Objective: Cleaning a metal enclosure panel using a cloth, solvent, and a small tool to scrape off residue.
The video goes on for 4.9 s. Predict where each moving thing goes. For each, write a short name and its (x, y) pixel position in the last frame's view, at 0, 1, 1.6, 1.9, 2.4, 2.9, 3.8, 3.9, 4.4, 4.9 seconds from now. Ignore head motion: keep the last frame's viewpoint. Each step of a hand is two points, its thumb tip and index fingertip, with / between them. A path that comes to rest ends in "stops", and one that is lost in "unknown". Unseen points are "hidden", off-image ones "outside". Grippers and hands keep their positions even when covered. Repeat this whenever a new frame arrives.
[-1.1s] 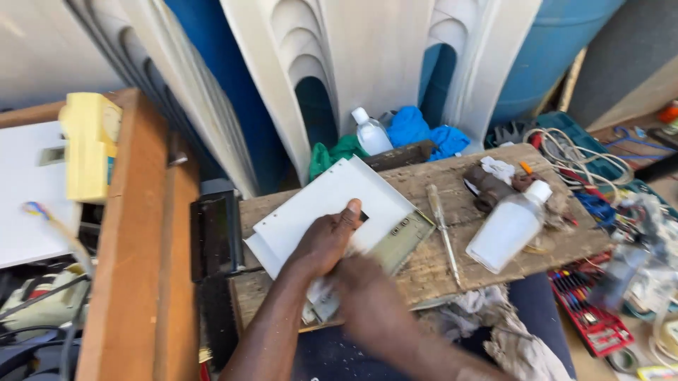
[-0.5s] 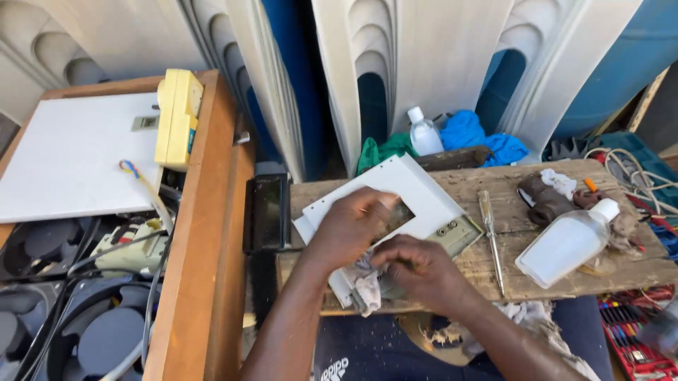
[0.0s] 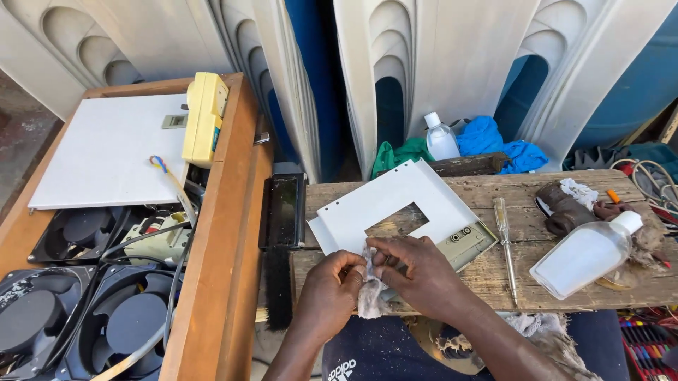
small crumpled whitish cloth: (371, 284) (327, 230) (345, 270) (320, 219) (333, 266) (331, 282) (333, 287) (333, 288) (340, 299) (334, 293)
left hand: (361, 268)/(367, 266) (332, 273)/(332, 241) (366, 323)/(352, 275) (323, 249)/(327, 227) (346, 313)/(359, 289) (363, 330)/(361, 321) (366, 323)/(364, 307) (371, 323)/(365, 306) (375, 350)/(374, 337) (363, 328)/(365, 312)
right hand: (377, 268)/(369, 238) (372, 248)/(368, 235) (371, 244)/(371, 238) (373, 245)/(372, 238) (373, 245)/(373, 238) (370, 246)/(372, 240) (368, 251)/(371, 239) stops

